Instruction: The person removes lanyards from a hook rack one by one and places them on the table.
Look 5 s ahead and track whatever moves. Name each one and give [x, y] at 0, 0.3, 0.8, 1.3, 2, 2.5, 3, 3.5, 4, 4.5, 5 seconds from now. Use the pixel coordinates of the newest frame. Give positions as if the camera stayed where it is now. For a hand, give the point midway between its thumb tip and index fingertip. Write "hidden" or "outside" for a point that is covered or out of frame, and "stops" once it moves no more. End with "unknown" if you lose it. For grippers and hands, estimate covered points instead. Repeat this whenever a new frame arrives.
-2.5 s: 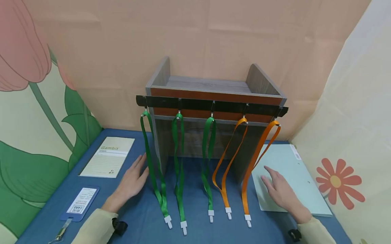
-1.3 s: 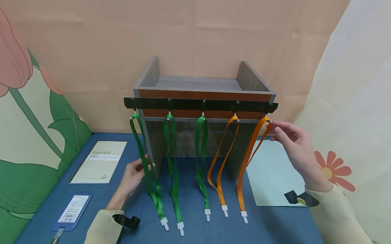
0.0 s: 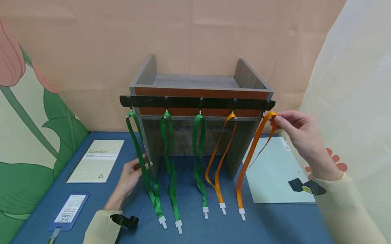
orange lanyard: [247, 160] [262, 157] [289, 139] [300, 117] [291, 125] [296, 149] [282, 162] [273, 169] [264, 170] [259, 171] [259, 172]
right hand: [272, 118] [288, 110] [320, 89] [331, 67] [324, 90] [313, 108] [288, 122] [276, 148] [266, 167] [260, 177] [260, 175]

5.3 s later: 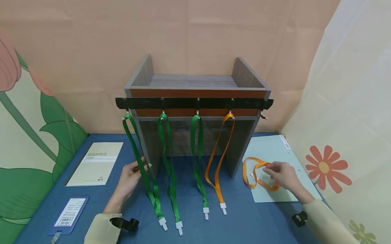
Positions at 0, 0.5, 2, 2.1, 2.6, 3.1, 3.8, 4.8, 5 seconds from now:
orange lanyard: [217, 163] [217, 163] [217, 164] [217, 163] [228, 163] [253, 165] [292, 161] [293, 176] [280, 181]
right hand: [261, 170] [257, 160] [230, 122] [229, 122] [246, 118] [284, 107] [324, 114] [329, 141] [313, 149]

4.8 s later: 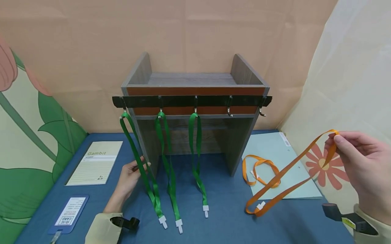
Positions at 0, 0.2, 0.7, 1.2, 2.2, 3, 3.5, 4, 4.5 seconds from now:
orange lanyard: [292, 174] [279, 179] [272, 194] [266, 203] [259, 206] [260, 209] stops
right hand: [328, 138] [313, 146] [292, 172] [273, 191] [255, 189] [211, 140] [197, 118] [193, 121] [202, 119]

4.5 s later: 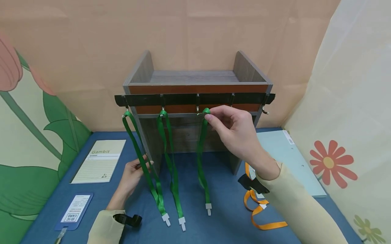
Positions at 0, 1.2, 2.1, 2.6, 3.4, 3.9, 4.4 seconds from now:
green lanyard: [200, 160] [250, 134] [245, 187] [240, 194] [239, 201] [236, 201] [235, 202]
right hand: [204, 117] [269, 90] [254, 145] [241, 157] [237, 183] [234, 202] [233, 199]

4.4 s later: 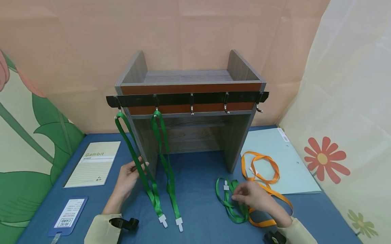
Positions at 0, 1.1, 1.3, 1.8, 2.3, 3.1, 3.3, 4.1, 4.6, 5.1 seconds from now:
green lanyard: [231, 201] [228, 208] stops
green lanyard: [166, 166] [166, 166] [166, 166] [166, 166] [166, 166] [172, 167] [175, 164] [191, 138] [203, 165] [209, 181]
right hand: [230, 198] [186, 159] [175, 141] [159, 127] [154, 121] [161, 122] [168, 119] [192, 97] [207, 122] [211, 139]

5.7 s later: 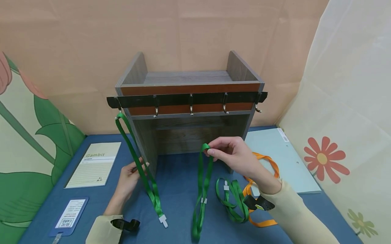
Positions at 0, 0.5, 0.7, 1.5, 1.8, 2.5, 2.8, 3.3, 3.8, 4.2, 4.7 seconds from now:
green lanyard: [202, 192] [198, 196] [198, 200] [196, 207] [195, 208] [193, 212] stops
right hand: [204, 152] [203, 161] [201, 169] [198, 194] [200, 198] [201, 205] [200, 201] [196, 178] [181, 156] [158, 138] [136, 132]

